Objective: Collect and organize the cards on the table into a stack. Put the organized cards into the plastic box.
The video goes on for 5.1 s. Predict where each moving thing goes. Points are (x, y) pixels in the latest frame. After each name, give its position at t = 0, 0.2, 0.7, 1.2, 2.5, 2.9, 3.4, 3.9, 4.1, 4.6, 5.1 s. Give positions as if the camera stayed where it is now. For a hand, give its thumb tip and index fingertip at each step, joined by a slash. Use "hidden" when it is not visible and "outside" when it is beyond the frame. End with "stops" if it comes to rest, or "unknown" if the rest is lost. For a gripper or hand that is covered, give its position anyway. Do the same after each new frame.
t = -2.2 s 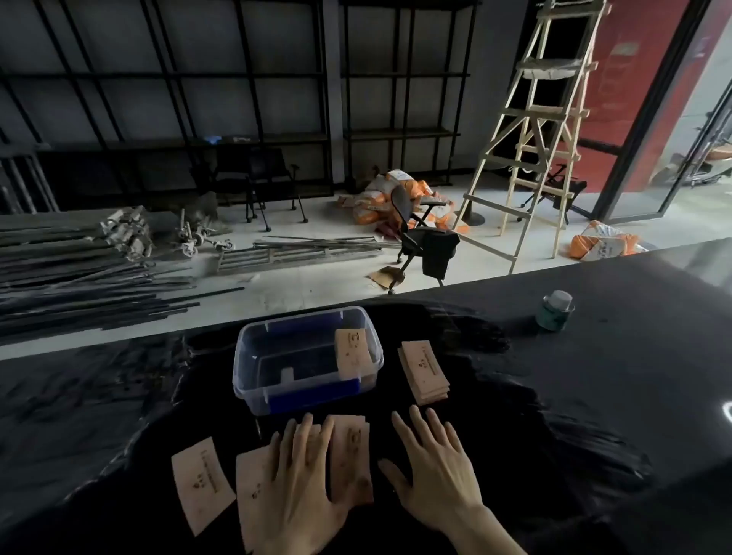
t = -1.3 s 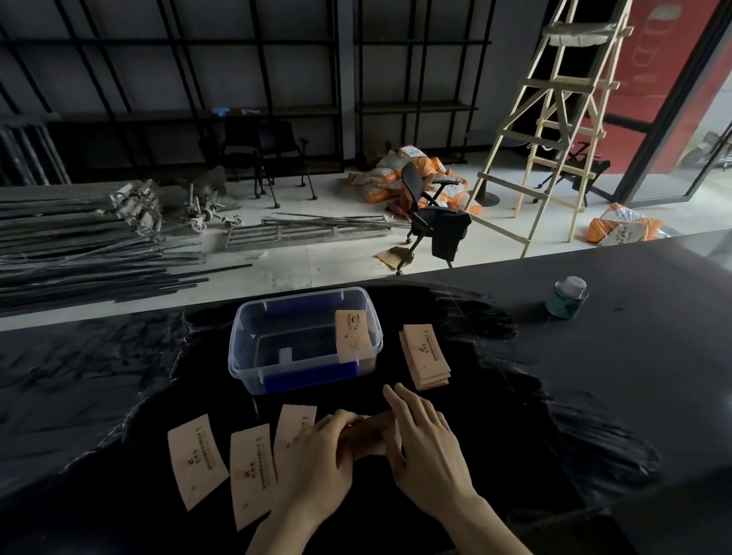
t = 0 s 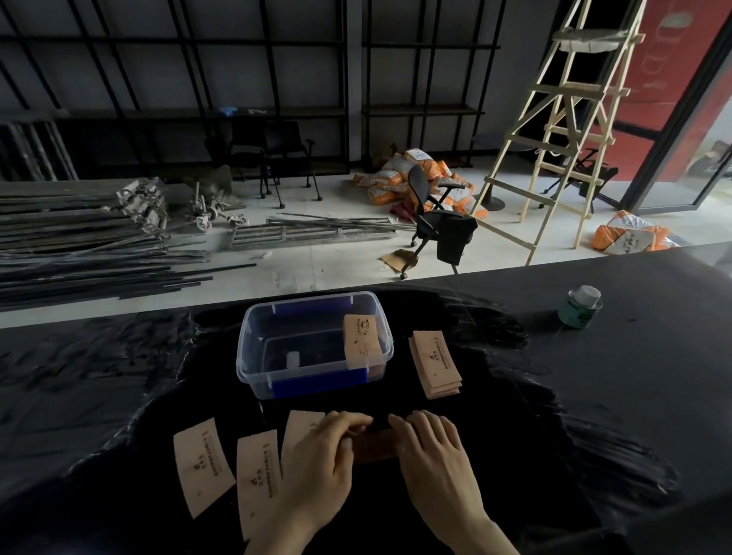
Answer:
stack of brown paper cards: (373, 445) (372, 445) (373, 445) (358, 442) (311, 440) (317, 438) (326, 434) (340, 429) (377, 396) (439, 345) (434, 356)
brown paper card: (300, 433) (309, 441) (341, 429) hidden hidden hidden hidden hidden hidden hidden hidden
brown paper card: (202, 467) (202, 467) (202, 467) (202, 467) (196, 443) (252, 426) hidden hidden hidden hidden hidden
left hand: (351, 436)/(375, 417) (320, 442)/(302, 402) (333, 433)/(344, 397) (318, 417)/(324, 396) (218, 449)/(182, 443) (247, 439)/(247, 396) (306, 424)/(306, 388) (346, 433)/(338, 412) (370, 418)/(368, 398) (440, 356)/(428, 356) (433, 355)/(410, 352)
right hand: (395, 461)/(390, 421) (394, 451)/(390, 419) (388, 455)/(386, 419) (378, 459)/(378, 414) (339, 443)/(342, 401) (341, 442)/(341, 398) (341, 449)/(340, 407) (350, 434)/(348, 397) (391, 397)/(414, 358) (449, 348)/(450, 337) (444, 356)/(444, 351)

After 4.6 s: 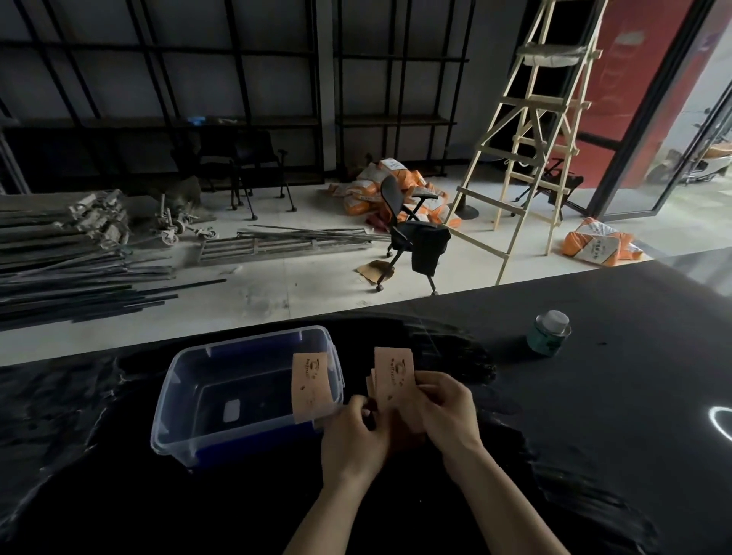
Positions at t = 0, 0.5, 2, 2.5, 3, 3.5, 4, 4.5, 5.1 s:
stack of brown paper cards: (395, 391) (392, 399) hidden (266, 481) (251, 497) (235, 519) (242, 516) (247, 511) (244, 518)
left hand: (394, 406)/(382, 404) (390, 400)/(366, 395) unknown

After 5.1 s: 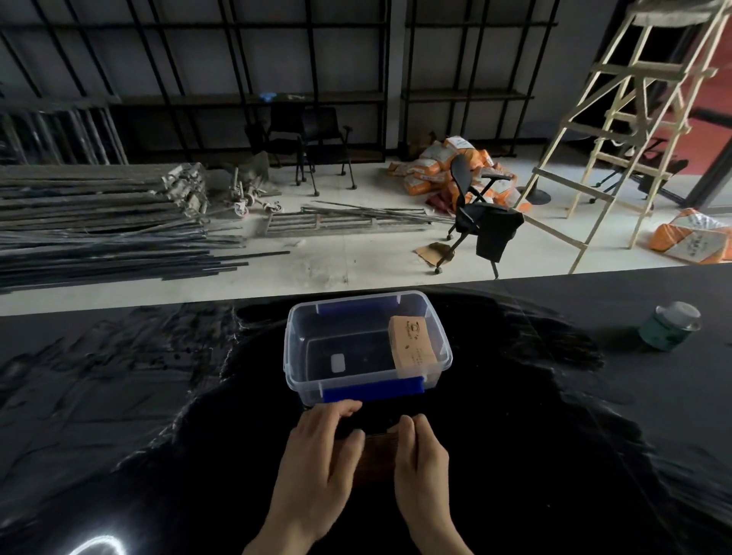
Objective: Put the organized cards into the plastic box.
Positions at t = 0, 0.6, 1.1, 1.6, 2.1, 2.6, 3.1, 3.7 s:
stack of brown paper cards: (375, 455) (377, 410) (343, 387) (317, 373) (359, 366) (374, 384) (380, 388) (381, 385)
clear plastic box with blue latches: (367, 347) (367, 347) (367, 347) (370, 367) (363, 385) stops
left hand: (363, 430)/(365, 405) (378, 430)/(362, 400) (342, 392)/(343, 387) (317, 368)/(315, 367) (360, 361)/(355, 362) (377, 385)/(342, 378) (384, 382)/(367, 388) (382, 388)/(367, 383)
right hand: (404, 414)/(389, 428) (379, 413)/(395, 386) (367, 377)/(370, 355) (346, 446)/(351, 387) (488, 396)/(502, 358) (477, 408)/(499, 370) stops

